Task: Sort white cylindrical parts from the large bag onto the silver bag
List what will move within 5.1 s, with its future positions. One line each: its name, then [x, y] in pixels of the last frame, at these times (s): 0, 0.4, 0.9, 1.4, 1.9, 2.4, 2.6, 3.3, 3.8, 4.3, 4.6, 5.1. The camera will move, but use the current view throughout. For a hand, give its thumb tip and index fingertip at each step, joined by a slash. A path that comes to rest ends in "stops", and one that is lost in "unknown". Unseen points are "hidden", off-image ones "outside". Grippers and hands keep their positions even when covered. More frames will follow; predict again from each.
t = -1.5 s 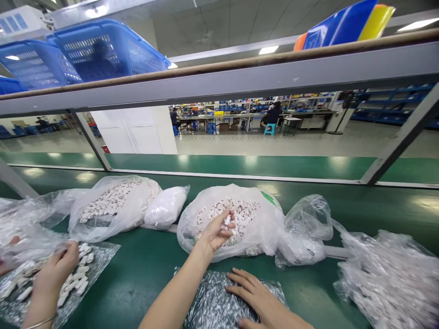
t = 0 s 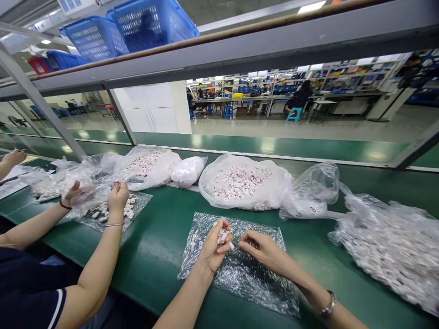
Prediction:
handful of white cylindrical parts: [224, 238] [223, 238] [226, 240] [242, 261] [243, 257] [237, 251] [236, 253] [230, 244] [223, 238] [231, 249] [224, 240] [230, 245]
white cylindrical part: [231, 246] [236, 245] [250, 235] hidden hidden hidden hidden hidden hidden hidden hidden hidden
white cylindrical part: hidden hidden hidden [245, 252] [245, 253] [246, 242] [248, 236] hidden hidden hidden hidden hidden
white cylindrical part: hidden hidden hidden hidden hidden hidden hidden hidden hidden [240, 244] [255, 243] hidden
left hand: [223, 219]/[226, 225] [222, 220]/[226, 224] [226, 224]/[231, 228] [262, 262]/[253, 263] [261, 259]/[256, 254] [248, 240]/[244, 248] [241, 233]/[245, 243] [229, 227]/[237, 229] [221, 222]/[228, 222] [234, 229]/[246, 231] [224, 224]/[232, 223] [230, 227]/[242, 226]
right hand: [240, 241]/[243, 246] [240, 246]/[246, 255] [253, 235]/[260, 241] [245, 249]/[247, 252] [248, 250]/[250, 254] [247, 244]/[245, 243] [252, 237]/[251, 240] [241, 251]/[243, 247] [256, 249]/[258, 245] [243, 245]/[239, 243] [257, 241]/[258, 243] [249, 238]/[248, 238]

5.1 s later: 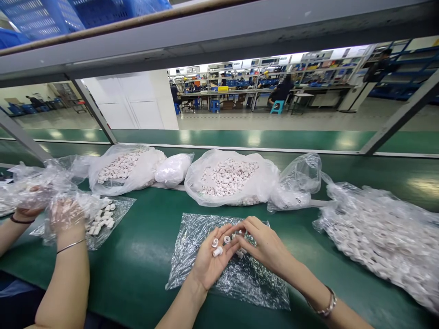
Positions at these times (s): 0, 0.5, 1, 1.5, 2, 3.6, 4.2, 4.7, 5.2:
handful of white cylindrical parts: [219, 246] [214, 246] [223, 252] [207, 246] [222, 247] hidden hidden hidden hidden
handful of white cylindrical parts: hidden hidden hidden hidden hidden hidden [221, 177] [218, 218] [212, 236]
white cylindrical part: [227, 239] [243, 230] hidden hidden hidden hidden hidden hidden hidden
left hand: [218, 227]/[231, 224] [216, 226]/[226, 229] [221, 227]/[231, 249] [206, 221]/[214, 225] [211, 223]/[224, 227] unknown
right hand: [238, 236]/[237, 236] [246, 226]/[247, 233] [243, 236]/[244, 237] [232, 240]/[235, 242] [224, 252]/[222, 244] [242, 218]/[240, 223] [244, 217]/[241, 225] [237, 220]/[235, 220] [219, 221]/[218, 226]

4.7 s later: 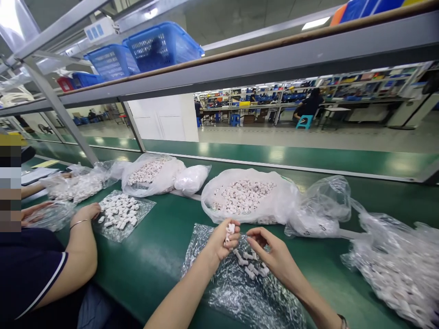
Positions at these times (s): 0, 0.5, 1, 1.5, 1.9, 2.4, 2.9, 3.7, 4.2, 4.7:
handful of white cylindrical parts: [230, 232] [223, 250] [206, 237] [215, 243] [208, 236] [222, 247] [209, 239] [208, 234] [215, 238] [216, 235]
white cylindrical part: hidden [226, 240] [237, 245] hidden hidden hidden hidden hidden hidden hidden
white cylindrical part: hidden hidden hidden [219, 253] [228, 251] hidden hidden hidden hidden hidden
left hand: [233, 217]/[237, 222] [227, 227]/[230, 235] [204, 224]/[207, 222] [213, 227]/[217, 229] [206, 226]/[207, 223] [223, 230]/[229, 229] [210, 226]/[212, 221] [206, 224]/[212, 221] [212, 224]/[221, 223] [212, 224]/[222, 224]
right hand: [248, 237]/[247, 237] [230, 234]/[229, 240] [239, 238]/[242, 243] [220, 256]/[222, 256] [232, 248]/[233, 251] [233, 241]/[230, 238] [234, 241]/[234, 244] [230, 240]/[232, 246] [231, 239]/[231, 240] [233, 239]/[230, 236]

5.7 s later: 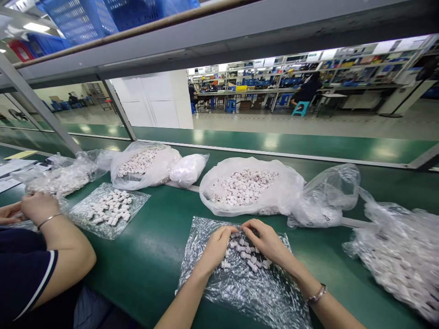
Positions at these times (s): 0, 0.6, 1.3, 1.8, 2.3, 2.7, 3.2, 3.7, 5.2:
handful of white cylindrical parts: hidden hidden hidden [239, 181] [230, 209] [216, 238] [208, 233] [207, 232] [213, 239]
left hand: [231, 228]/[239, 231] [255, 188]/[250, 178] [247, 169]/[245, 168] [239, 167]/[241, 169] [234, 195]/[239, 198] [220, 215]/[228, 222] [210, 211]/[217, 215] [210, 210]/[218, 215] [215, 214]/[226, 226]
right hand: [245, 227]/[242, 231] [252, 220]/[250, 229] [253, 221]/[251, 229] [253, 220]/[252, 229] [251, 219]/[249, 226] [223, 236]/[224, 234] [223, 227]/[223, 231] stops

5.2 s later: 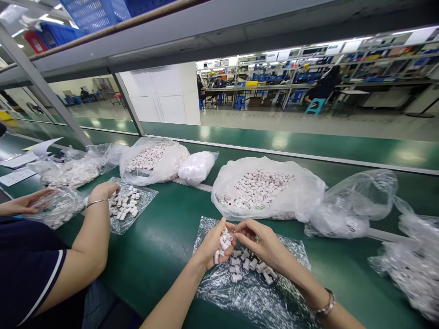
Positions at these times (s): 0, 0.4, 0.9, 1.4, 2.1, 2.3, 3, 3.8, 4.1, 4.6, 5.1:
handful of white cylindrical parts: [224, 243] [227, 248] [223, 244] [222, 245] [210, 232] [215, 234] [211, 228] [219, 233] [213, 230] [224, 239] [219, 237]
white cylindrical part: hidden hidden hidden hidden hidden hidden hidden hidden hidden [232, 235] [248, 239]
left hand: [226, 217]/[237, 231] [231, 220]/[240, 235] [228, 218]/[236, 228] [229, 221]/[235, 228] [209, 216]/[212, 215] [213, 218]/[216, 217] [208, 217]/[210, 216] [217, 218]/[222, 218] [212, 216]/[216, 216] [226, 222]/[237, 222] [221, 220]/[229, 223]
right hand: [237, 232]/[238, 235] [241, 227]/[236, 232] [240, 231]/[241, 236] [241, 229]/[240, 235] [242, 239]/[243, 246] [236, 238]/[235, 241] [232, 232]/[231, 235] [234, 235]/[232, 234] [241, 234]/[244, 236] [235, 240]/[229, 230] [249, 240]/[250, 239]

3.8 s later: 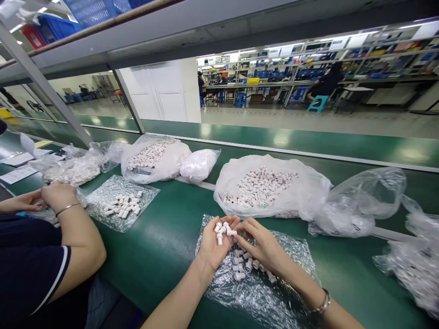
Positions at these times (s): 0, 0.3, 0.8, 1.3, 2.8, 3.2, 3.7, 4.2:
handful of white cylindrical parts: [222, 231] [216, 228] [227, 238] [222, 235] hidden [226, 238] [234, 237] [214, 232]
white cylindrical part: hidden hidden [236, 234] [252, 237] hidden hidden hidden hidden
left hand: [220, 217]/[225, 217] [215, 215]/[219, 214] [229, 221]/[240, 221] [224, 219]/[232, 222] [242, 239]/[247, 248] [232, 216]/[241, 227] [232, 215]/[241, 227] [211, 208]/[220, 212]
right hand: [237, 233]/[235, 232] [245, 233]/[247, 235] [238, 239]/[232, 228] [253, 239]/[254, 237] [257, 242]/[243, 243] [245, 232]/[244, 237] [240, 233]/[239, 235] [243, 231]/[245, 235]

